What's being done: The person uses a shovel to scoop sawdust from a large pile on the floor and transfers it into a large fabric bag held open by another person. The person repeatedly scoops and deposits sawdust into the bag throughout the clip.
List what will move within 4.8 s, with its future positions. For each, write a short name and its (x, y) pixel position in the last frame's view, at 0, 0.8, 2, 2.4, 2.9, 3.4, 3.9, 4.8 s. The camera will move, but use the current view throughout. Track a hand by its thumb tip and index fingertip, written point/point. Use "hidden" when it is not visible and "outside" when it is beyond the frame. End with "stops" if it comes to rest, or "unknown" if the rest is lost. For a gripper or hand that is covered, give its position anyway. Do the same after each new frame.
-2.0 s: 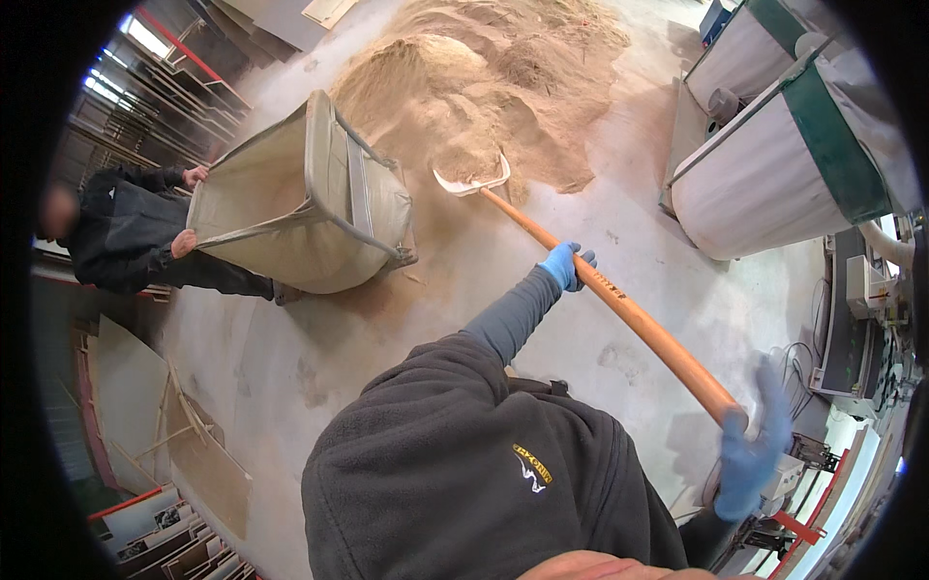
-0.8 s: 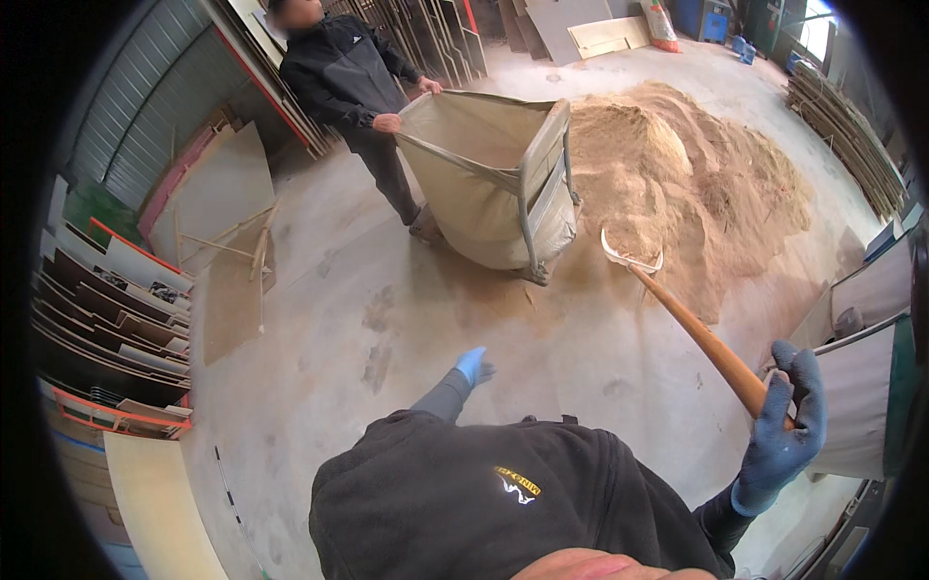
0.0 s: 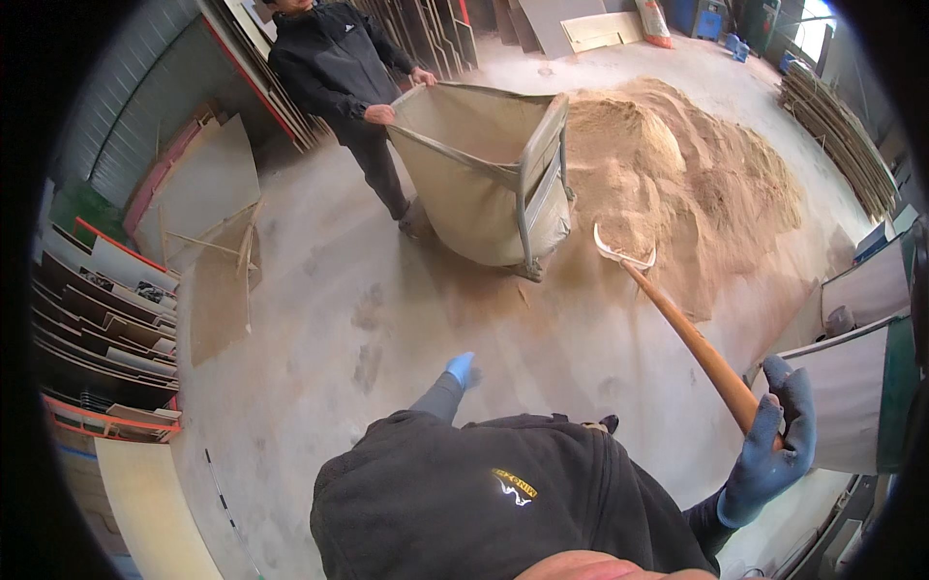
white scoop shovel with wooden handle: (665, 306) (667, 304) (659, 299) (664, 290) (681, 293) (727, 262) (739, 237) (704, 229)
left hand: (470, 352)/(472, 359) (478, 347)/(478, 356) (480, 348)/(480, 357) (523, 336)/(525, 343) (688, 312)/(694, 336) (663, 266)/(655, 280) (632, 216)/(623, 229) (630, 195)/(621, 207)
right hand: (773, 400)/(795, 369) (758, 397)/(784, 364) (756, 394)/(777, 366) (755, 391)/(776, 361) (779, 425)/(791, 406) (873, 435)/(857, 440) (881, 384)/(887, 370) (781, 372)/(778, 384)

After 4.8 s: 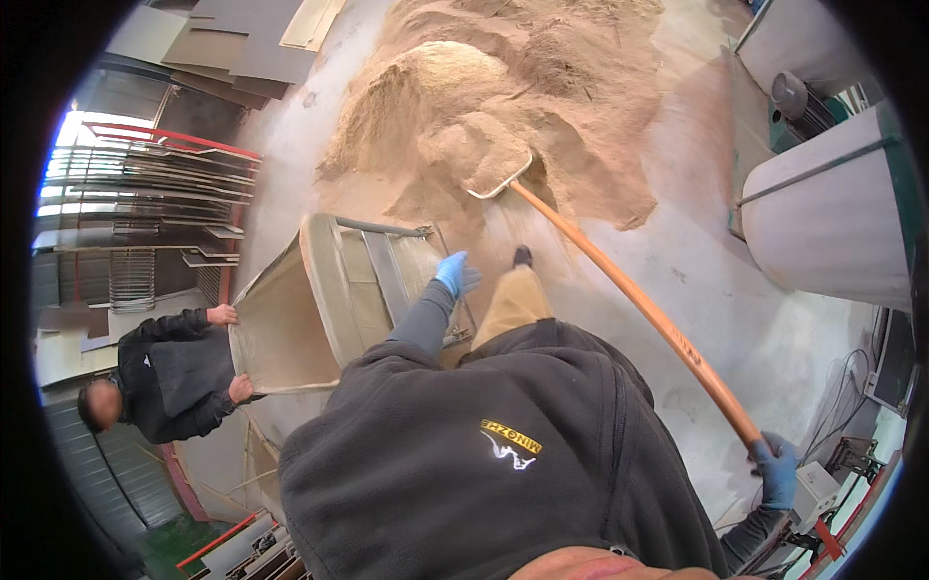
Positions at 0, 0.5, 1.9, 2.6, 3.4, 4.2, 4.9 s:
white scoop shovel with wooden handle: (581, 242) (550, 221) (541, 229) (547, 226) (564, 215) (561, 203) (465, 149)
left hand: (465, 249)/(470, 261) (486, 210)/(486, 220) (526, 200)/(525, 202) (535, 196)/(535, 198) (545, 174)/(546, 177) (539, 159)/(540, 164) (430, 127)/(432, 128)
right hand: (757, 444)/(760, 439) (645, 354)/(658, 357) (575, 272)/(581, 272) (586, 283)/(593, 280) (614, 291)/(620, 289) (628, 292)/(635, 288) (624, 197)/(625, 183)

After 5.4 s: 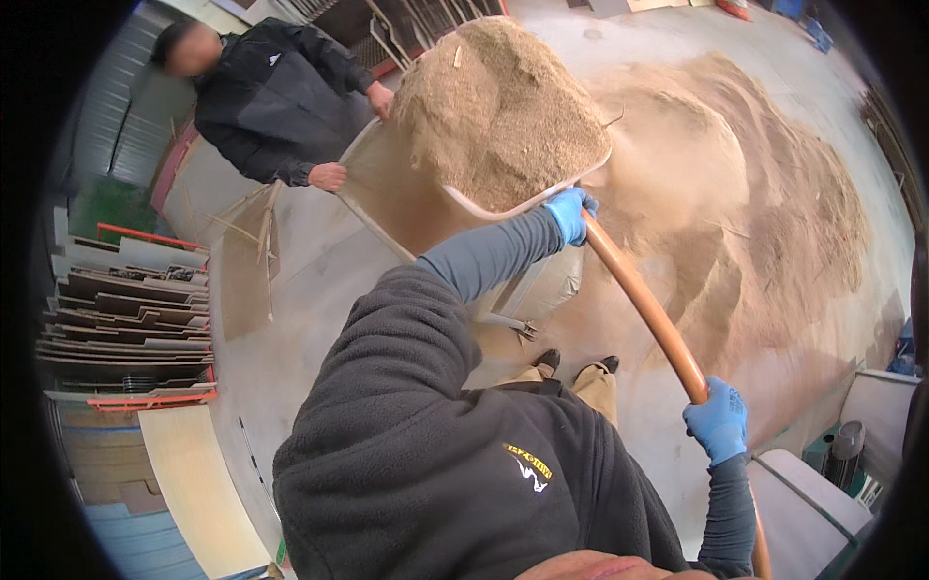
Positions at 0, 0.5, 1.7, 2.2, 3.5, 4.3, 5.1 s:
white scoop shovel with wooden handle: (610, 257) (549, 262) (527, 284) (497, 232) (584, 336) (730, 433) (729, 502)
left hand: (585, 195)/(586, 197) (530, 221)/(532, 224) (542, 252)/(542, 253) (506, 224)/(506, 227) (572, 246)/(561, 241) (753, 386)/(747, 392) (741, 483)/(738, 485)
right hand: (698, 409)/(702, 398) (667, 390)/(669, 383) (544, 408)/(561, 402) (516, 242)/(526, 238) (615, 450)/(626, 443) (691, 556)/(699, 551) unknown

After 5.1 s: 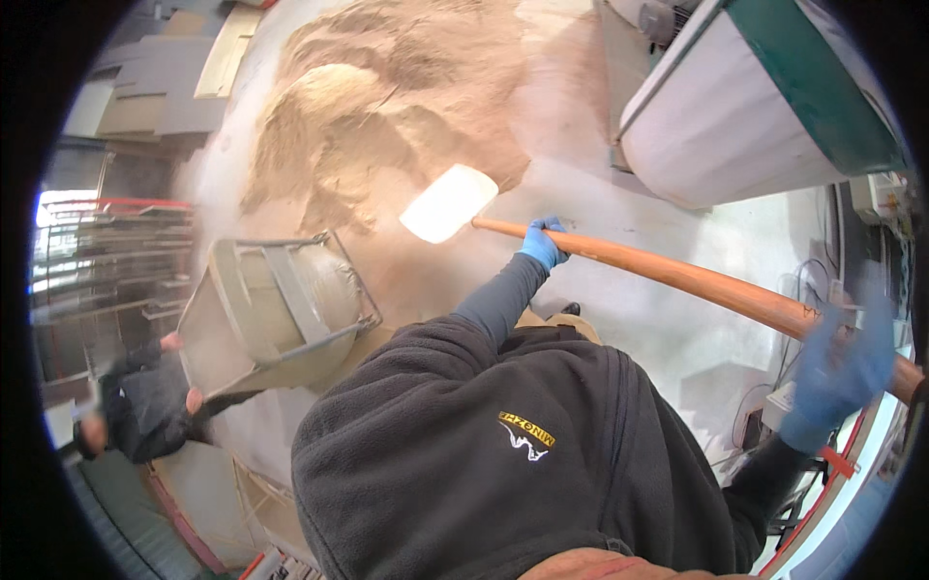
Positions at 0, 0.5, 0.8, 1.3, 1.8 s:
white scoop shovel with wooden handle: (566, 242) (673, 295) (736, 330) (790, 488) (741, 556)
left hand: (548, 220)/(545, 226) (617, 254)/(625, 255) (660, 273)/(667, 274) (604, 353)/(600, 347) (539, 510)/(543, 502)

